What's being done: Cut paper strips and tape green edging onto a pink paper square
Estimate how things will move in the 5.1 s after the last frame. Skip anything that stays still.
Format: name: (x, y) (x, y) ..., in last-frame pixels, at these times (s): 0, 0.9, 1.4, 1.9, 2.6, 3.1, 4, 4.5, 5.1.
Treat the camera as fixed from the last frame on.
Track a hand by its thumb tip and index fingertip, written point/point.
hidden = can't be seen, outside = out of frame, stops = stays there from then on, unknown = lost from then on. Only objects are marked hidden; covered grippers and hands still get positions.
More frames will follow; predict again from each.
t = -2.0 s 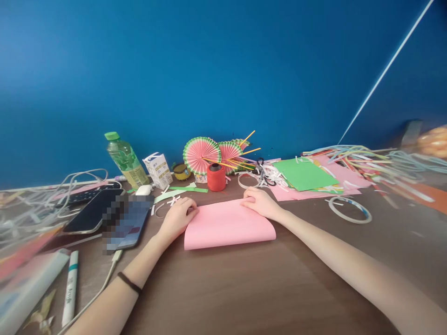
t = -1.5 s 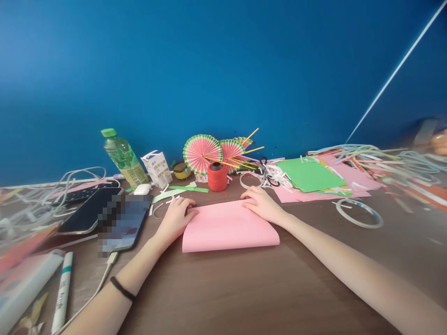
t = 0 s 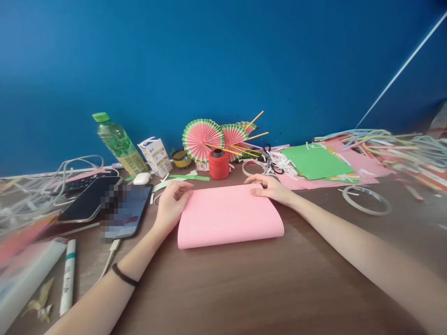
left hand: (191, 192)/(192, 189) (198, 197)/(196, 188) (197, 196)/(196, 189) (197, 196)/(196, 188) (198, 196)/(196, 189) (198, 196)/(196, 189) (198, 195)/(197, 189) (199, 195)/(199, 190) (195, 199)/(206, 195)
right hand: (249, 193)/(246, 186) (251, 188)/(249, 183) stops

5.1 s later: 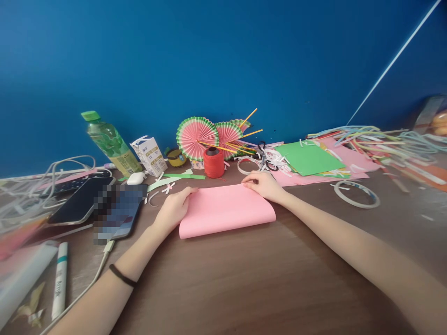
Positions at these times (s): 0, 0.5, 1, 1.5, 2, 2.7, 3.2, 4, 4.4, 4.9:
pink paper sheet: (226, 210) (226, 211) (222, 211) (224, 211) (225, 210) (224, 210) (219, 201) stops
left hand: (189, 198)/(200, 193) (190, 200)/(206, 199) (192, 199)/(203, 195) (191, 199)/(203, 194) (190, 208)/(207, 204) (224, 265)/(234, 239) (217, 243)/(219, 222) (214, 242)/(218, 223) stops
right hand: (245, 184)/(242, 185) (245, 187)/(240, 185) (237, 220)/(231, 228) (245, 251)/(231, 237) (243, 253)/(230, 236) (243, 254)/(227, 236) (241, 237)/(224, 222) (244, 231)/(232, 220) (258, 229)/(247, 225) (270, 224)/(273, 230)

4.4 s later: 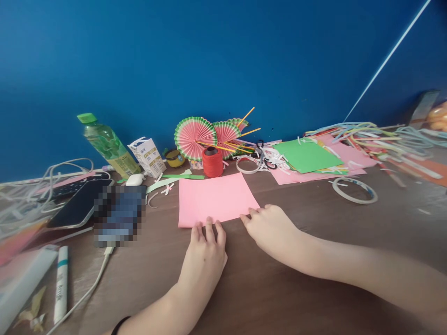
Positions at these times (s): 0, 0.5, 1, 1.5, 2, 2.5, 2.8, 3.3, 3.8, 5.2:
small white paper scrap: (275, 226) (275, 226) (275, 226) (275, 226) (275, 226) (275, 226) (275, 226) (275, 226) (270, 216) (269, 191)
left hand: (214, 243)/(218, 222) (213, 241)/(217, 222) (212, 238)/(216, 223) (200, 240)/(204, 241) (188, 236)/(189, 239) (171, 228)/(166, 238) (211, 230)/(217, 225) (212, 235)/(217, 226) (212, 235)/(217, 226) (215, 221)/(214, 225)
right hand: (258, 228)/(247, 224) (270, 222)/(272, 228) (235, 241)/(221, 223) (237, 240)/(221, 223) (236, 240)/(221, 223) (237, 240)/(221, 223) (235, 229)/(219, 224) (273, 222)/(278, 209) (271, 215)/(277, 205) (226, 219)/(225, 220)

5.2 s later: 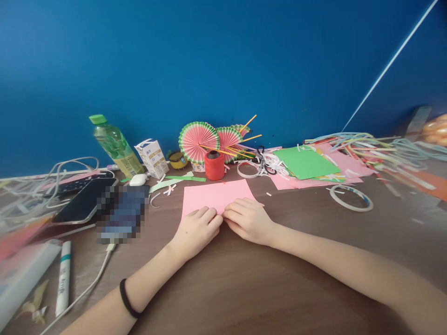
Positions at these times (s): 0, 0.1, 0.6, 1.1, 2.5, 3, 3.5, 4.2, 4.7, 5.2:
pink paper sheet: (218, 200) (218, 200) (210, 198) (212, 198) (220, 194) (216, 210) (218, 210) (223, 214) (223, 213) (224, 225)
left hand: (216, 220)/(215, 224) (217, 221)/(215, 225) (211, 215)/(209, 221) (212, 215)/(210, 219) (207, 274)/(217, 265) unknown
right hand: (226, 219)/(226, 221) (227, 220)/(227, 222) (247, 203)/(248, 209) (233, 213)/(228, 203) (238, 208)/(234, 213) (227, 216)/(223, 222) (237, 205)/(232, 193) (238, 207)/(235, 188) (238, 203)/(234, 187) (231, 213)/(217, 196)

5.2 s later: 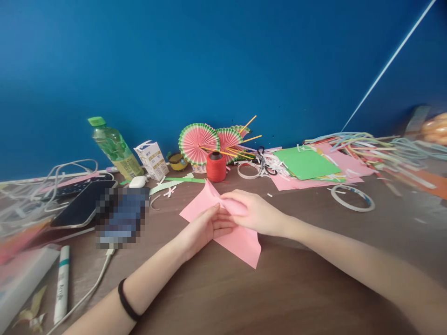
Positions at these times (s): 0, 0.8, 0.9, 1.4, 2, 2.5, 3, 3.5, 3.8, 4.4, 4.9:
pink paper sheet: (226, 227) (233, 238) (231, 235) (231, 236) (228, 246) stops
left hand: (220, 204)/(230, 213) (207, 206)/(211, 211) (202, 205)/(202, 210) (197, 204)/(197, 216) (210, 217)/(216, 202) (208, 216)/(216, 198) (209, 214)/(217, 196) (210, 211)/(217, 195) (213, 212)/(219, 195) stops
right hand: (233, 216)/(219, 198) (251, 195)/(258, 207) (259, 197)/(274, 209) (231, 226)/(219, 203) (228, 223)/(223, 206) (228, 211)/(221, 195) stops

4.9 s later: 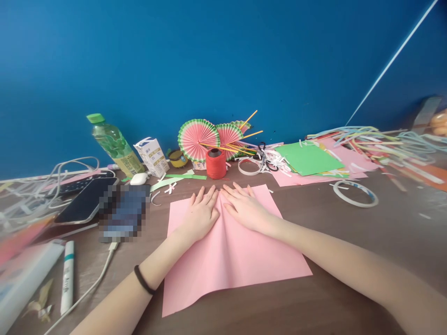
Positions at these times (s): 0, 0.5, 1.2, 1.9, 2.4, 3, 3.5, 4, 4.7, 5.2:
pink paper sheet: (226, 240) (226, 239) (230, 228) (229, 228) (229, 228) (229, 229) (228, 228) (228, 229) (230, 225) (232, 228)

